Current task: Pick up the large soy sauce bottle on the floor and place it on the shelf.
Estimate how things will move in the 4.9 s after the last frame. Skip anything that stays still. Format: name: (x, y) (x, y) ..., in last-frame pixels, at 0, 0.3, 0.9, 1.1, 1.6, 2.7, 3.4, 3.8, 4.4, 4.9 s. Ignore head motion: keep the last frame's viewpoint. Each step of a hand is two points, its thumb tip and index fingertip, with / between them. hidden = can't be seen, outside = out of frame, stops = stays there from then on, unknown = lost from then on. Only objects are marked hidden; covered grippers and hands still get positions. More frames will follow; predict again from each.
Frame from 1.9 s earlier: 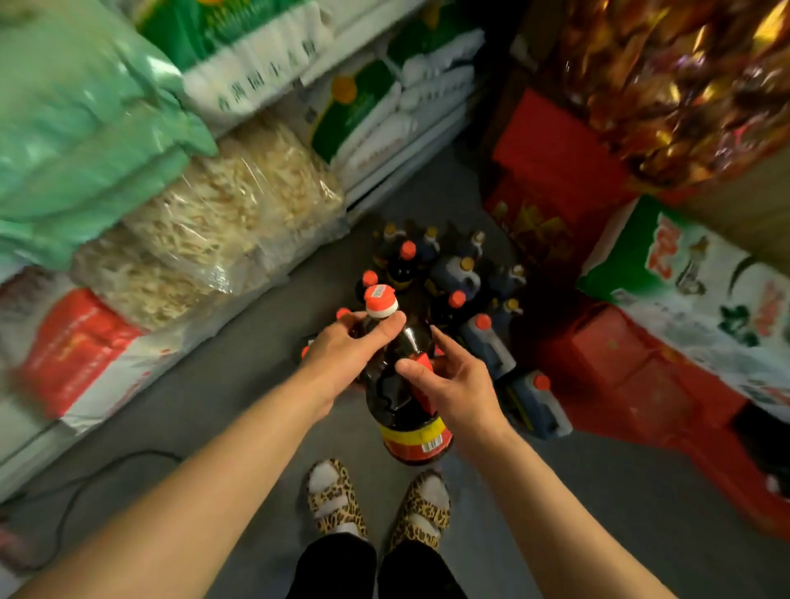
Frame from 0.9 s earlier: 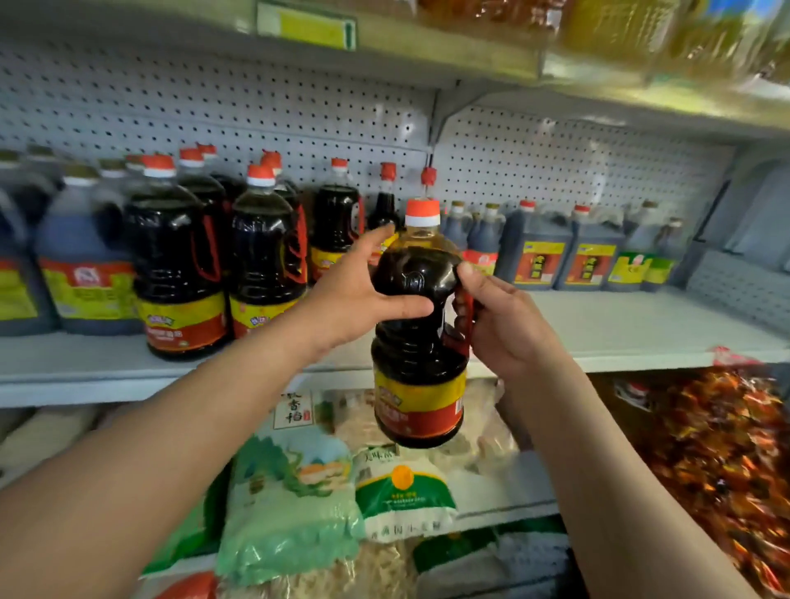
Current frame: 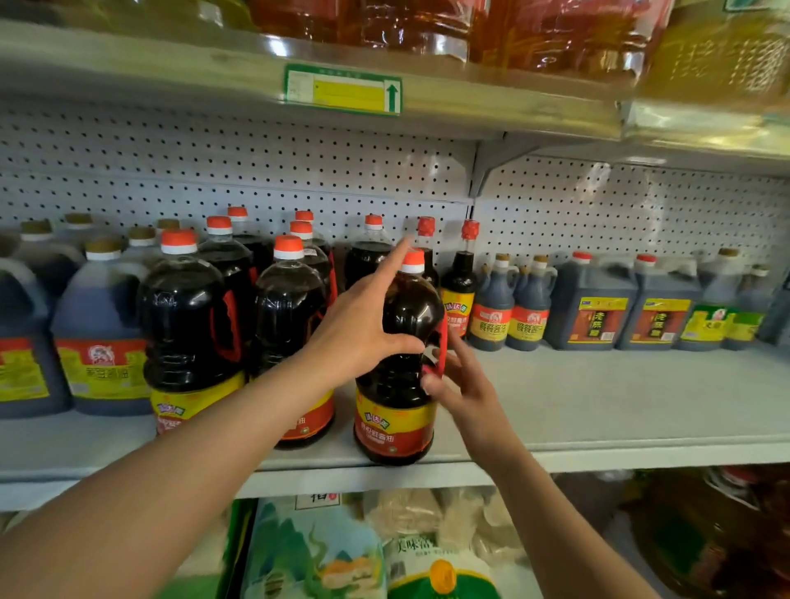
large soy sauce bottle with red handle: (400, 364) (398, 360) (383, 324) (383, 325) (383, 311) stops
left hand: (427, 348)/(406, 237) (415, 352)/(407, 239) (396, 307)/(386, 227) (395, 309)/(388, 225) (427, 397)/(408, 328) outside outside outside outside outside
right hand: (421, 380)/(439, 329) (400, 425)/(427, 362) (387, 371)/(403, 343) (387, 372)/(400, 345) (452, 419)/(483, 372) outside outside outside outside outside

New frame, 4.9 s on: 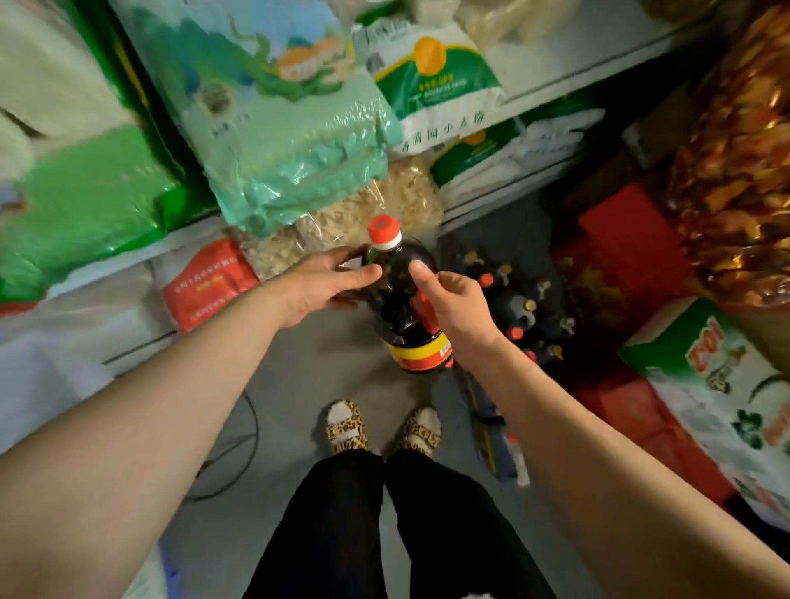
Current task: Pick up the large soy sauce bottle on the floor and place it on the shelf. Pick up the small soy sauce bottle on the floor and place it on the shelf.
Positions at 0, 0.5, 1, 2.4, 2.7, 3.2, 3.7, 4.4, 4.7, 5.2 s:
large soy sauce bottle with red handle: (407, 300) outside hidden hidden hidden hidden hidden hidden hidden hidden
left hand: (379, 277)/(380, 250) outside unknown

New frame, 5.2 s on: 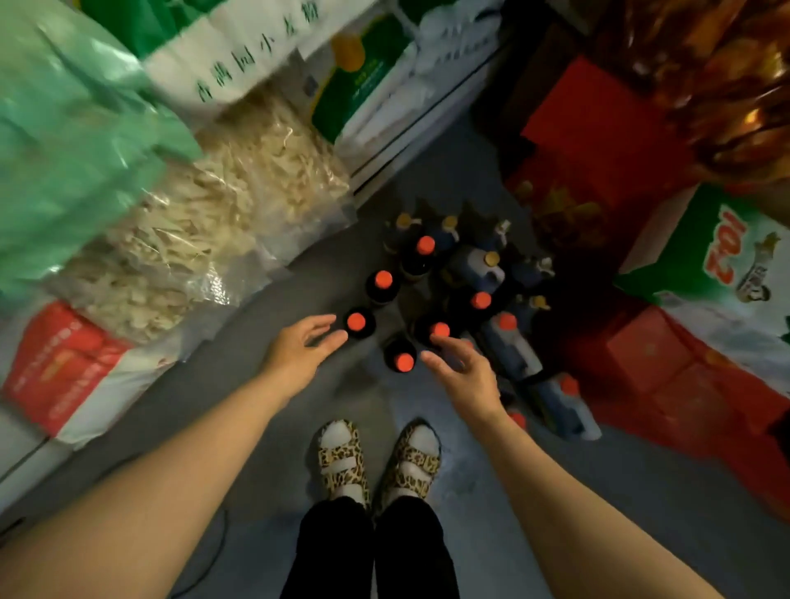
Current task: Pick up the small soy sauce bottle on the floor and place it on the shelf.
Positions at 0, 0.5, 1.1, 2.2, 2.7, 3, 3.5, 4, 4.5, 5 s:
left hand: (345, 338)/(339, 322) (365, 333)/(354, 305) (365, 326)/(362, 312) unknown
right hand: (419, 356)/(428, 339) (397, 372)/(408, 349) (395, 351)/(402, 332) unknown

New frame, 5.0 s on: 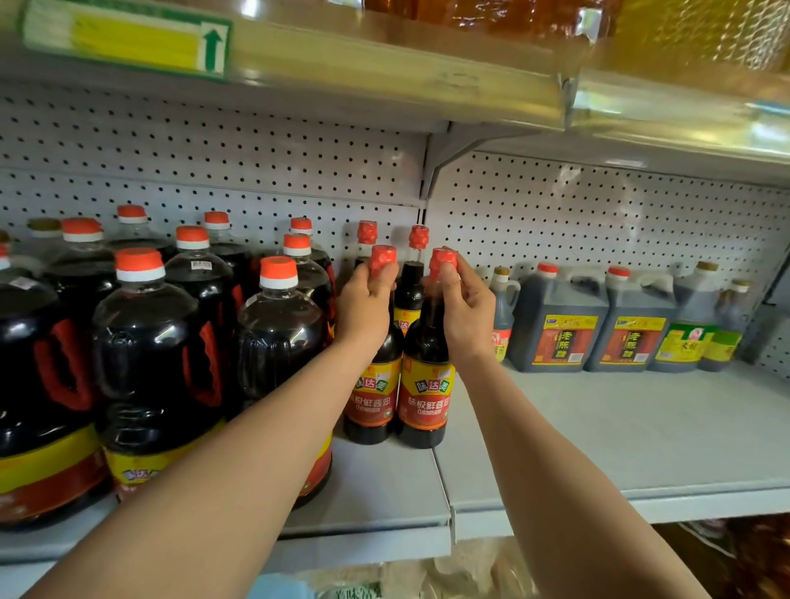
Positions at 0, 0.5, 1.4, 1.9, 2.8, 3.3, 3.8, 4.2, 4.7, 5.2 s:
small red-capped soy sauce bottle: (373, 364) (386, 262) stops
left hand: (389, 261)/(389, 270) (402, 270)/(352, 258) outside/(440, 576) outside outside outside outside outside outside (429, 466)/(445, 512)
right hand: (444, 263)/(436, 254) (456, 288)/(471, 266) outside outside outside outside outside outside outside (570, 562)/(560, 549)

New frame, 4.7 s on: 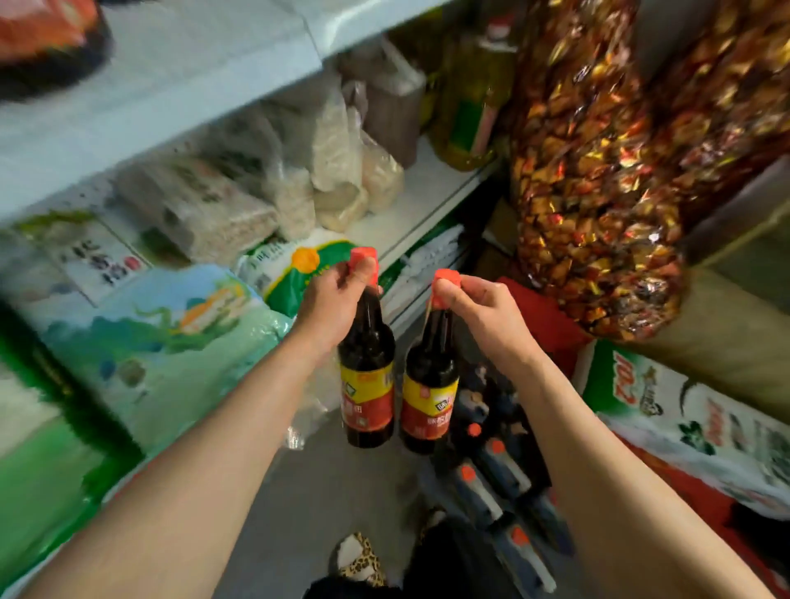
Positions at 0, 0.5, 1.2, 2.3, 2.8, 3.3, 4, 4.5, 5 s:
small red-capped soy sauce bottle: (367, 367) (283, 51) outside outside outside outside outside outside outside
small red-capped soy sauce bottle: (431, 377) outside outside outside outside outside outside outside outside
left hand: (372, 253)/(377, 283) outside unknown
right hand: (437, 278)/(434, 306) outside outside outside outside outside outside outside outside

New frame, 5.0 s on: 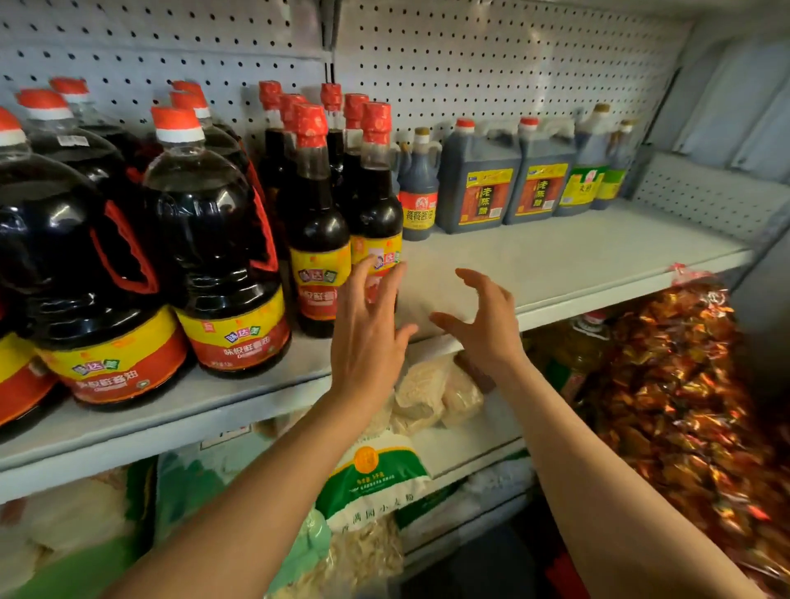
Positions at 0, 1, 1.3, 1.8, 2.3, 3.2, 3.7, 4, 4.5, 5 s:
small red-capped soy sauce bottle: hidden outside outside outside outside outside (394, 416) (374, 309) (338, 276) (352, 283)
small red-capped soy sauce bottle: hidden outside outside outside outside outside (486, 438) (469, 306) (418, 268) (415, 264)
left hand: (414, 329)/(396, 266) outside/(462, 578) outside outside outside (466, 524)/(450, 534) (435, 269)/(432, 302) (380, 108)/(385, 170) (326, 119)/(341, 141) (346, 127)/(344, 150)
right hand: (432, 313)/(458, 274) outside outside outside outside (526, 580)/(518, 597) (540, 292)/(529, 320) (511, 113)/(494, 147) (430, 130)/(406, 128) (430, 124)/(410, 97)

